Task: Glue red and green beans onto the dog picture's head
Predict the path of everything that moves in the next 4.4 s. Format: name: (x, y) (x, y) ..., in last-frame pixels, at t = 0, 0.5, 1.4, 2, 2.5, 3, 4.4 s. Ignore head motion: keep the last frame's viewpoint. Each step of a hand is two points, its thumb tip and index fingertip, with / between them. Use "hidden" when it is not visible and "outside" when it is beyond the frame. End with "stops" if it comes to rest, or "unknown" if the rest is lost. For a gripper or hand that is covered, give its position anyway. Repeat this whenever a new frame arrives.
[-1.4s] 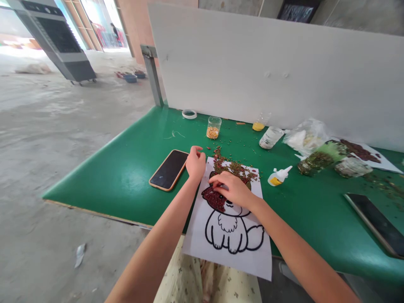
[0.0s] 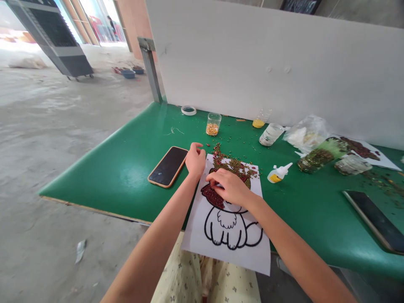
right hand: (216, 186)/(208, 184) (215, 185)/(207, 185) (218, 188)/(209, 187) (217, 194)/(209, 192) (217, 190)/(211, 186) (216, 190)/(209, 186) (253, 165)/(242, 161)

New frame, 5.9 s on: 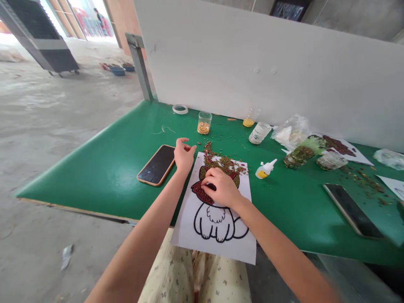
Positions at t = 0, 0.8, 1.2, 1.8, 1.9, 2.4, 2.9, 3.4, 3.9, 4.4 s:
left hand: (195, 147)/(189, 141) (195, 147)/(189, 141) (195, 147)/(189, 142) (195, 147)/(189, 142) (195, 147)/(190, 142) (195, 147)/(190, 142) (195, 147)/(190, 142) (205, 147)/(201, 145) (212, 147)/(215, 149) (200, 143)/(201, 142)
right hand: (203, 185)/(203, 188) (202, 186)/(201, 189) (205, 187)/(200, 188) (205, 188)/(201, 188) (204, 190)/(199, 190) (205, 188)/(198, 188) (214, 177)/(208, 174) (221, 165)/(221, 168) (225, 162)/(226, 165) (233, 162)/(230, 164)

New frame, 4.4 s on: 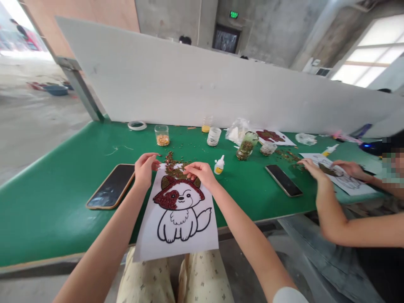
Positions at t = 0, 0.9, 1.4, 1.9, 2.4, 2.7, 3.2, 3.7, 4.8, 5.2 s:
red bean: hidden hidden hidden hidden hidden hidden hidden hidden (173, 170) (161, 196)
left hand: (156, 157)/(158, 156) (148, 168)/(140, 159) (146, 173)/(136, 165) (145, 174)/(137, 166) (138, 175)/(135, 168) (148, 173)/(137, 170) (147, 173)/(143, 169) (150, 176)/(150, 173) stops
right hand: (187, 168)/(186, 170) (212, 180)/(210, 178) (214, 178)/(212, 176) (222, 172)/(224, 170) (236, 166)/(238, 166) (235, 169)/(236, 164) (249, 164)/(245, 163) (211, 161)/(208, 159) (177, 169)/(178, 172) (161, 197)/(163, 197)

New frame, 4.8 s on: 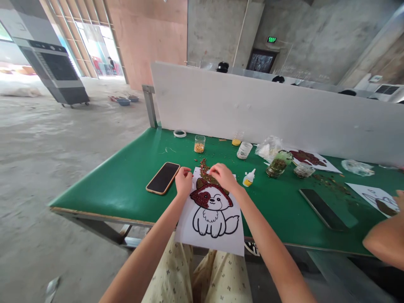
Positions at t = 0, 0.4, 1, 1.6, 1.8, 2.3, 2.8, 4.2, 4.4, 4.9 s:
red bean: (208, 173) (197, 192) (201, 190) (199, 192) (199, 192) hidden hidden hidden hidden hidden
red bean: hidden hidden hidden hidden hidden hidden hidden (213, 160) (212, 162) (201, 187)
right hand: (212, 173)/(212, 175) (197, 193)/(198, 194) (203, 188)/(201, 191) (201, 192)/(198, 195) (201, 192)/(198, 195) (220, 170)/(217, 167) (216, 164)/(212, 157) (214, 159)/(212, 161) (213, 161)/(211, 163) (204, 188)/(201, 191)

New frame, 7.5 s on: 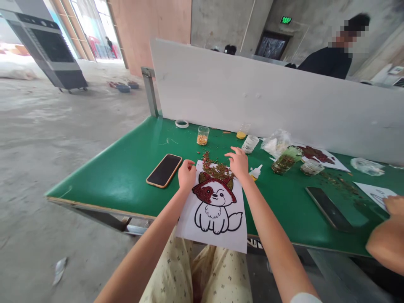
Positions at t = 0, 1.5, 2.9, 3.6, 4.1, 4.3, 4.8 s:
red bean: hidden (209, 158) (203, 186) (202, 187) (203, 187) (203, 187) hidden
right hand: (228, 159)/(224, 159) (209, 157)/(209, 159) (203, 185)/(203, 188) (203, 185)/(203, 188) (204, 186)/(204, 189) (205, 186)/(204, 189) (207, 187)/(200, 188)

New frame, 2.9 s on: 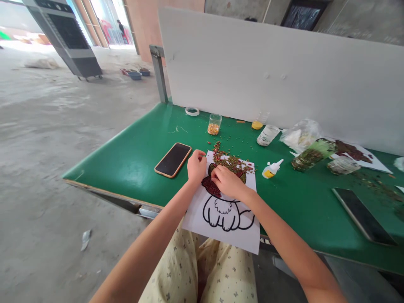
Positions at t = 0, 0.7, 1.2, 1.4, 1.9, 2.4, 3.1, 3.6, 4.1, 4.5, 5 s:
right hand: (213, 177)/(212, 179) (213, 177)/(212, 180) (214, 177)/(214, 181) (214, 178)/(213, 181) (216, 179)/(209, 179) (219, 185)/(209, 184) (219, 184)/(210, 180) (211, 200)/(205, 183) (211, 201)/(205, 185) (212, 202)/(206, 181) (214, 199)/(210, 178)

